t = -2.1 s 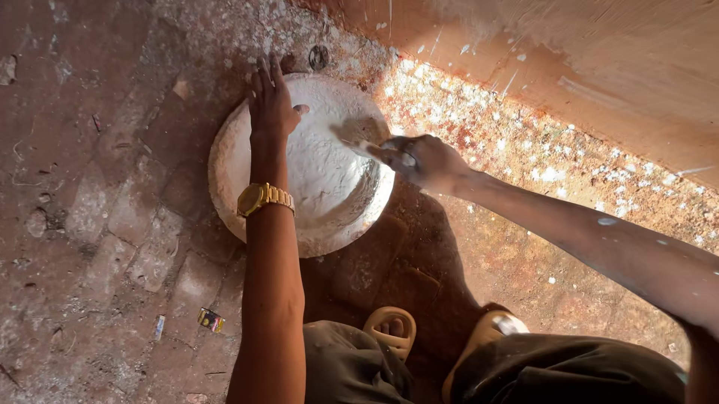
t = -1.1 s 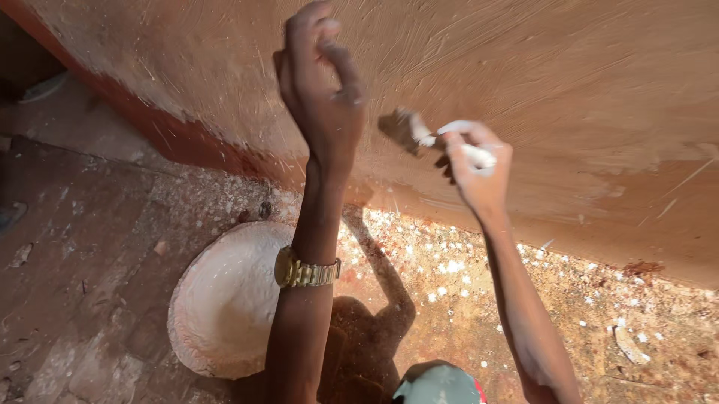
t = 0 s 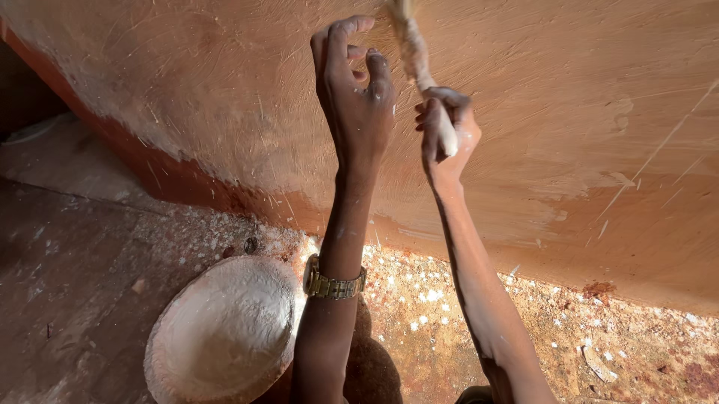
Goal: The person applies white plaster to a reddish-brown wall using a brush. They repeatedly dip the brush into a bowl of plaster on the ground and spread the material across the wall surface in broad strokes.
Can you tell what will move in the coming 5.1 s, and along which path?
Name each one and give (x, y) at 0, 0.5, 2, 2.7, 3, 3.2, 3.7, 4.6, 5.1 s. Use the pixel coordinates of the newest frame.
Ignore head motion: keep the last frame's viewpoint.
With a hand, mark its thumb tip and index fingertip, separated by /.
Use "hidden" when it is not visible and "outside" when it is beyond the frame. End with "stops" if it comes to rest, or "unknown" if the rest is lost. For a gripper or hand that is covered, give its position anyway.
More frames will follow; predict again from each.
plaster-coated paintbrush: (417, 62) (530, 53) (368, 49) (390, 26) outside (615, 5) (444, 27) (558, 23) (396, 11)
left hand: (375, 54)/(368, 21) (376, 11)/outside (326, 74)/(308, 32) (304, 59)/(283, 16) (306, 28)/outside (285, 44)/(264, 0) (319, 79)/(298, 31) (322, 74)/(306, 24) (319, 69)/(297, 16)
right hand: (436, 101)/(436, 98) (525, 96)/(523, 76) (385, 101)/(384, 96) (404, 79)/(398, 69) (482, 52)/(478, 36) (588, 53)/(595, 27) (450, 79)/(441, 63) (555, 62)/(548, 61) (403, 65)/(403, 43)

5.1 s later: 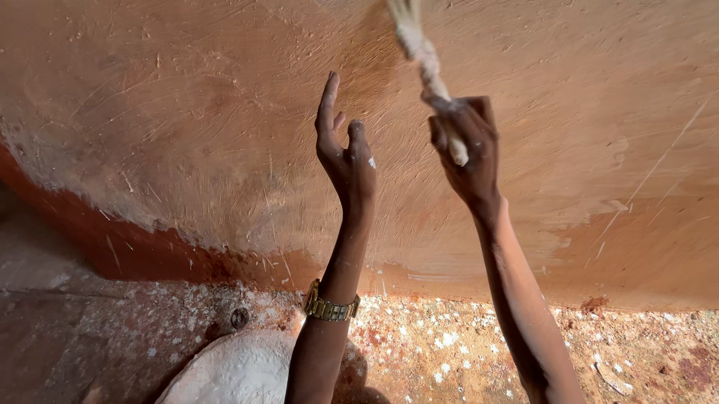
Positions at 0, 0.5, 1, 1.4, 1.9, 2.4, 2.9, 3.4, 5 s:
plaster-coated paintbrush: (428, 71) (618, 52) (434, 92) (559, 58) (427, 92) (405, 113) (499, 62) (494, 71) hidden
left hand: (356, 125)/(333, 77) (354, 130)/(337, 83) (354, 127)/(334, 82) (364, 145)/(369, 89) (353, 135)/(344, 78) (353, 135)/(326, 74) (363, 121)/(332, 78) (341, 131)/(313, 77) (318, 127)/(295, 69)
right hand: (436, 117)/(436, 98) (588, 90)/(593, 65) (448, 133)/(443, 121) (548, 96)/(541, 80) (444, 134)/(433, 129) (419, 152)/(415, 140) (479, 103)/(479, 89) (499, 112)/(490, 103) outside

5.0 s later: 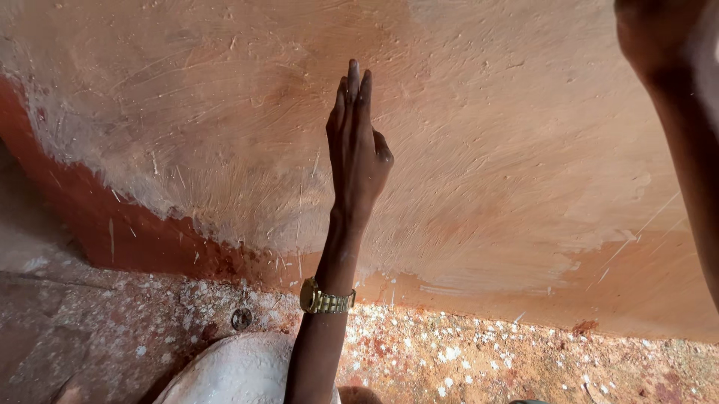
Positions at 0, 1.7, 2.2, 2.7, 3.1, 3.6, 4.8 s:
plaster-coated paintbrush: hidden hidden (404, 103) (317, 305) (283, 392) (286, 393) hidden
left hand: (366, 132)/(363, 73) (353, 140)/(340, 82) (319, 156)/(312, 89) unknown

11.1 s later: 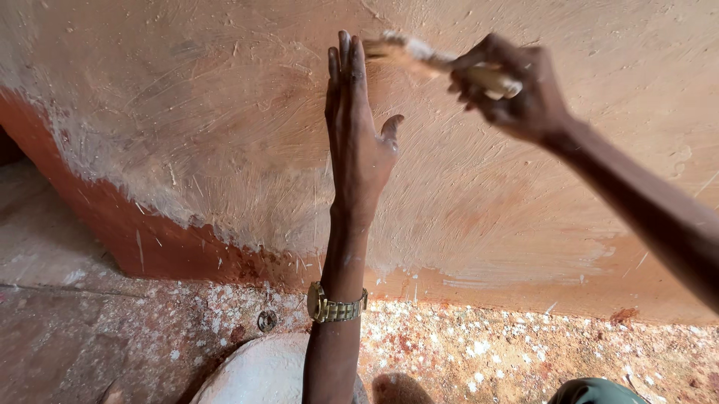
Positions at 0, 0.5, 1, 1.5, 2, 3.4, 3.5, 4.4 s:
plaster-coated paintbrush: (438, 59) (464, 17) (497, 31) (526, 42) hidden (550, 27) outside (565, 108)
left hand: (399, 110)/(352, 40) (404, 118)/(361, 49) (414, 123)/(372, 57) (411, 124)/(363, 57) (419, 128)/(376, 64) (410, 127)/(378, 60) (413, 133)/(382, 70) (427, 146)/(393, 75)
right hand: (471, 63)/(466, 56) (490, 65)/(480, 53) unknown

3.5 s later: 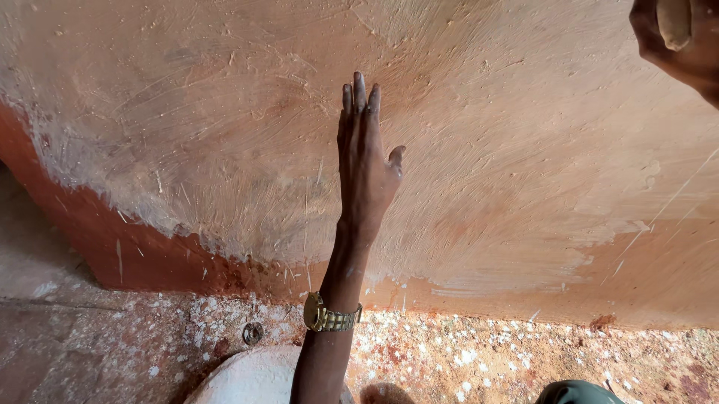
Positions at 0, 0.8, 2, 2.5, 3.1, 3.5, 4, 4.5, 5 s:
plaster-coated paintbrush: (672, 13) (545, 125) outside outside (613, 118) (467, 69) (595, 41) (598, 43) (473, 78)
left hand: (402, 145)/(374, 84) (416, 159)/(385, 89) outside (290, 318)/(281, 288) (417, 105)/(417, 68) (415, 121)/(415, 71) (396, 135)/(396, 96) (399, 137)/(397, 105) (393, 139)/(385, 94)
right hand: (579, 62)/(570, 32) (579, 166)/(572, 158) outside outside (624, 154)/(633, 152) (473, 108)/(476, 105) (627, 78)/(612, 60) (619, 97)/(605, 78) (512, 97)/(497, 91)

